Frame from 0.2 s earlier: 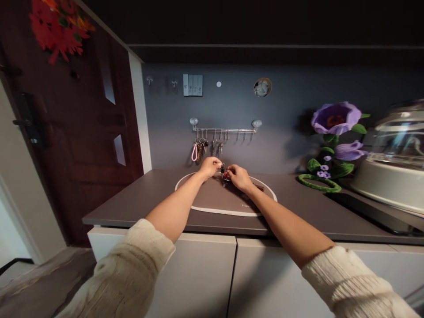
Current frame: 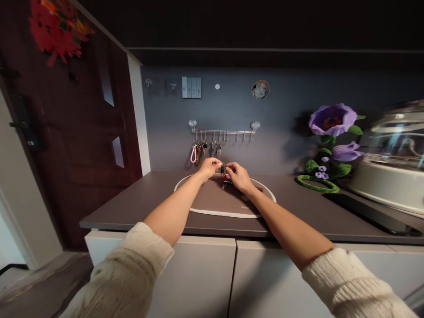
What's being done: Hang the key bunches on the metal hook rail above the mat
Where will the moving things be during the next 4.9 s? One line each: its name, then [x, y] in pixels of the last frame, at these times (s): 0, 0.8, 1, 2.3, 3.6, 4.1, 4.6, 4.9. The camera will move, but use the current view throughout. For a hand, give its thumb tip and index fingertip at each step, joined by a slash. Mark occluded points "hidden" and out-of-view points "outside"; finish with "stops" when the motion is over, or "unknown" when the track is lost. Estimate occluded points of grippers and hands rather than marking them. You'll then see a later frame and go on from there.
small black-headed key bunch: [223, 170] [226, 170] [226, 168] [224, 147] stops
left hand: [222, 164]/[223, 165] [227, 164]/[228, 164] [225, 161]/[227, 163] [217, 172]/[217, 174] [222, 177]/[227, 177] [223, 180]/[229, 182] [220, 180]/[223, 181] [219, 180]/[222, 181]
right hand: [227, 168]/[225, 168] [229, 165]/[229, 168] [230, 164]/[230, 167] [227, 143]/[226, 142] [229, 155]/[230, 152] [235, 167]/[235, 165] [232, 174]/[229, 172] [232, 174]/[229, 172]

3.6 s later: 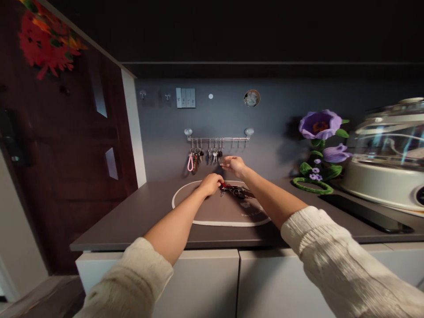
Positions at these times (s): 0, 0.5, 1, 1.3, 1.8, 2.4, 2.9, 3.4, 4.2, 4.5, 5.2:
key bunch with red strap: [223, 187] [223, 187] [221, 189] [220, 189] [218, 191] [221, 187] [224, 183] [228, 186] [231, 180] [234, 178] [229, 156]
left hand: [220, 184]/[224, 184] [221, 187]/[227, 189] [217, 187]/[221, 188] [217, 187]/[220, 188] [217, 183]/[219, 184] [221, 177]/[222, 176] [223, 171]/[223, 170] [223, 169]/[223, 168] [223, 166]/[224, 169] [219, 169]/[221, 172] [219, 173]/[221, 177]
right hand: [225, 162]/[226, 159] [232, 173]/[232, 172] [230, 180]/[227, 179] [230, 181]/[226, 179] [230, 181]/[226, 179] [228, 180]/[225, 178] [226, 177]/[222, 173] [225, 171]/[225, 172] [227, 171]/[227, 173] [229, 166]/[229, 169] [228, 147]/[225, 148]

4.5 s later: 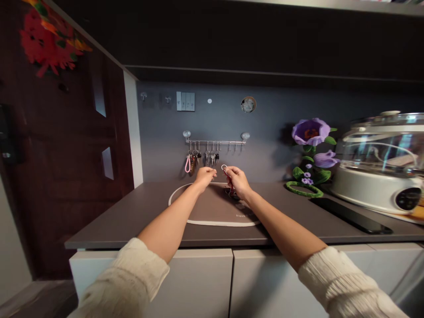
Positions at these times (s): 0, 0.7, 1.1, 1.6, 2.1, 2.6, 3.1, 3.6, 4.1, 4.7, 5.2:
key bunch with red strap: [229, 179] [225, 158] [225, 160] [223, 160] [221, 162] stops
left hand: [216, 171]/[217, 173] [215, 175]/[217, 179] [216, 175]/[218, 178] [216, 175]/[218, 179] [216, 176]/[218, 180] [217, 176]/[218, 179] [222, 182]/[222, 182] [228, 191]/[227, 193] [229, 194]/[227, 197] [226, 182]/[226, 185] [224, 174]/[225, 177]
right hand: [225, 168]/[225, 171] [225, 150]/[222, 151] [224, 151]/[221, 151] [224, 154]/[222, 154] unknown

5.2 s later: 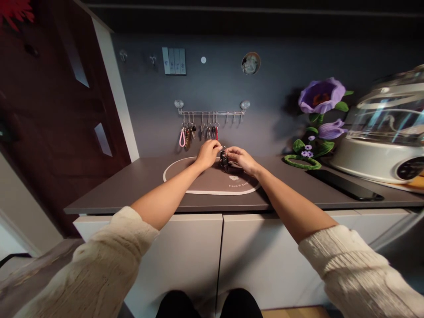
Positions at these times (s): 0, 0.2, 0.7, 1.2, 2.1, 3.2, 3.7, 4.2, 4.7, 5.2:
key bunch with black fob and brown leather strap: [224, 159] [224, 157] [226, 158] [229, 158] [232, 142] [227, 137] stops
left hand: [220, 147]/[221, 150] [220, 145]/[220, 148] [222, 145]/[222, 150] [225, 148]/[225, 151] [218, 152]/[220, 156] [218, 153]/[219, 158] [218, 153]/[219, 158] [218, 154]/[219, 158] [219, 160]/[222, 161] [219, 166]/[223, 167]
right hand: [227, 154]/[226, 153] [227, 151]/[226, 149] [227, 150]/[227, 150] [230, 148]/[230, 150] [232, 126]/[235, 131] [229, 126]/[229, 129] [228, 126]/[228, 131] unknown

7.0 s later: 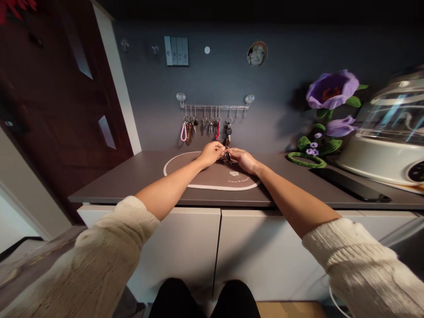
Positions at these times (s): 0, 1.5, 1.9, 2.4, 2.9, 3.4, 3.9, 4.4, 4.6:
dark key bunch with metal ring: [227, 156] [237, 149] [242, 129] [242, 124] [240, 127] [239, 129] [236, 127] stops
right hand: [228, 152]/[224, 152] [237, 143]/[237, 143] [241, 125]/[239, 125] [240, 116]/[239, 117] unknown

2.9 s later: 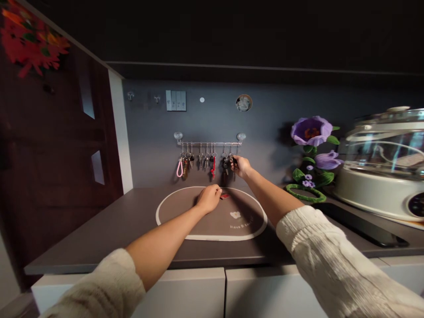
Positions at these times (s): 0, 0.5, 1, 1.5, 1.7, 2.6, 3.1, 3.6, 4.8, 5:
key bunch with small red tag: [225, 195] [225, 195] [225, 195] [225, 195] [225, 195] [223, 197] [222, 197] [221, 195] [218, 189] [219, 188]
left hand: [221, 190]/[222, 194] [220, 190]/[221, 194] [220, 189]/[221, 194] [217, 187]/[218, 191] [215, 187]/[217, 189] [215, 193]/[221, 193] [215, 194]/[216, 195] [214, 187]/[218, 189] [217, 178]/[222, 176] [218, 179]/[223, 177]

